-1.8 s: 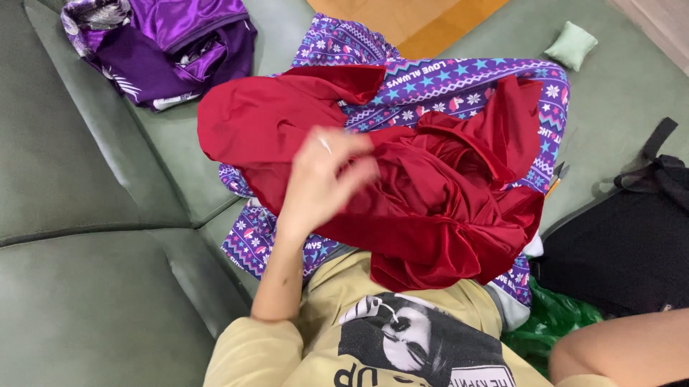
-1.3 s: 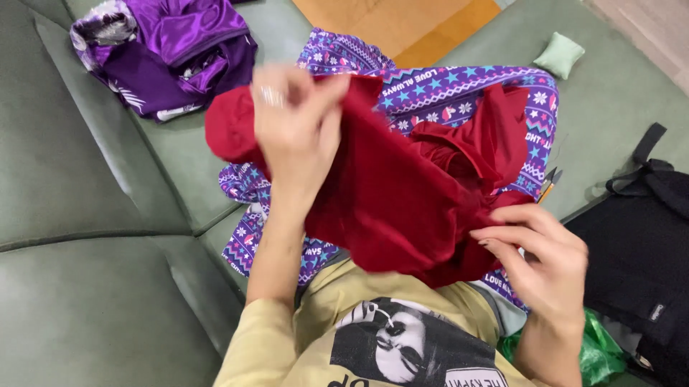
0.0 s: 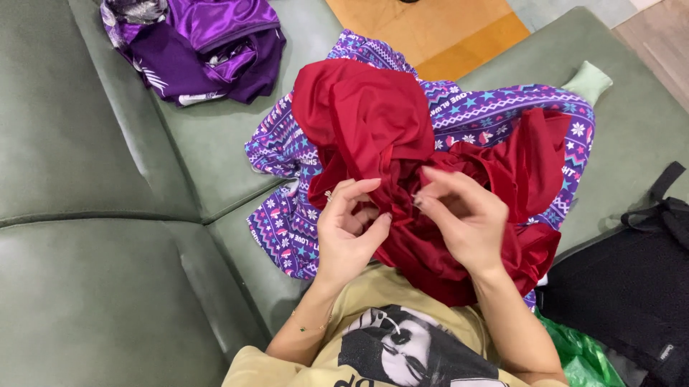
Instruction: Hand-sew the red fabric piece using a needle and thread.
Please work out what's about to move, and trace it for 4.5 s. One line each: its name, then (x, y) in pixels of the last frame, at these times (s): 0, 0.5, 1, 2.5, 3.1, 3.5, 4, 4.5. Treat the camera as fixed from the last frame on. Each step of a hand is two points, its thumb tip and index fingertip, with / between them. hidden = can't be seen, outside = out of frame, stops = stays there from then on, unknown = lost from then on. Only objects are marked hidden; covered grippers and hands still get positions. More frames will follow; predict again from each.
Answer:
red satin fabric: (422, 177) (418, 173) (426, 169) (438, 172) (431, 167) stops
sewing needle with red thread: (415, 198) (413, 189) (438, 211) (442, 212) (421, 222) (422, 223) (426, 227) (428, 223)
left hand: (391, 214)/(377, 179) (394, 224)/(388, 176) (413, 225)/(408, 188) (417, 223)/(411, 190) (406, 222)/(393, 179) (410, 224)/(395, 182) (411, 229)/(398, 184) (413, 232)/(398, 187)
right hand: (419, 199)/(426, 182) (400, 216)/(410, 197) (435, 228)/(434, 220) (433, 223)/(431, 224) (432, 228)/(426, 223) (433, 229)/(427, 221) (437, 224)/(428, 225) (430, 217)/(431, 219)

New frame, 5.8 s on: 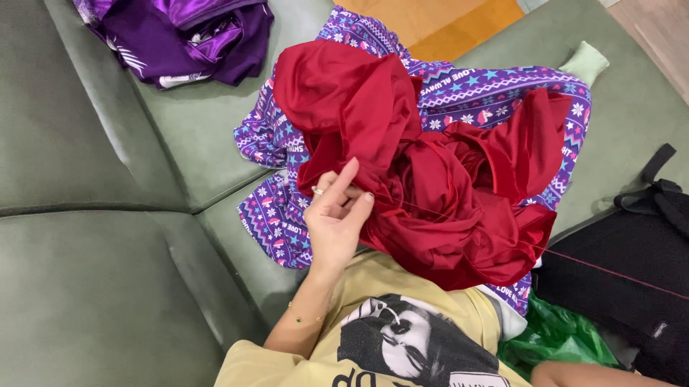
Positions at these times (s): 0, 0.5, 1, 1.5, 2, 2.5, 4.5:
sewing needle with red thread: hidden hidden hidden (401, 225) (419, 232) (408, 229) hidden
left hand: (369, 197)/(349, 162) (339, 188)/(315, 158) (387, 221)/(383, 200) (392, 230)/(386, 205) (392, 231)/(387, 205) (393, 230)/(391, 209) (357, 197)/(342, 169)

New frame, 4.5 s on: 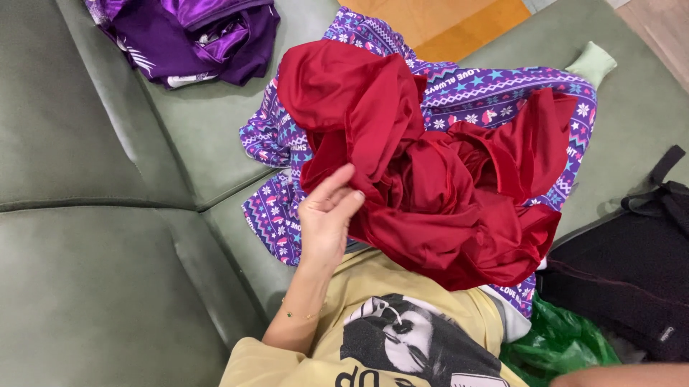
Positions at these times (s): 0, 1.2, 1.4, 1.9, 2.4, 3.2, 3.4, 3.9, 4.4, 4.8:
left hand: (362, 196)/(347, 167) (397, 231)/(391, 213) (398, 233)/(391, 214) (404, 242)/(399, 210) (404, 242)/(397, 213) (396, 228)/(395, 203) (396, 229)/(395, 204) (397, 231)/(394, 207) (399, 237)/(399, 208) (401, 236)/(397, 212)

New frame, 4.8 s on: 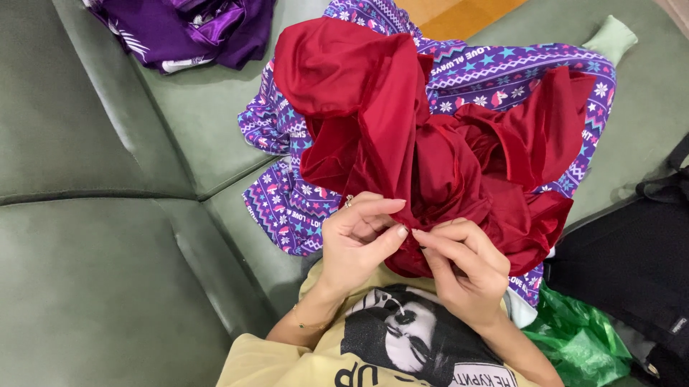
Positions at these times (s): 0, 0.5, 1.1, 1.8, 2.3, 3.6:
right hand: (425, 238)/(419, 233) (425, 237)/(420, 235) (428, 232)/(423, 234) (430, 224)/(419, 224) (427, 229)/(417, 227) (429, 231)/(419, 241)

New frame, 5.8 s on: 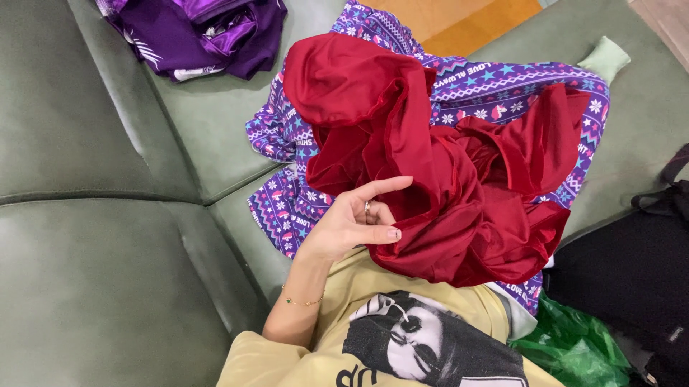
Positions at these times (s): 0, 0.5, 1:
left hand: (400, 239)/(406, 182) (416, 215)/(411, 169) (453, 234)/(462, 194)

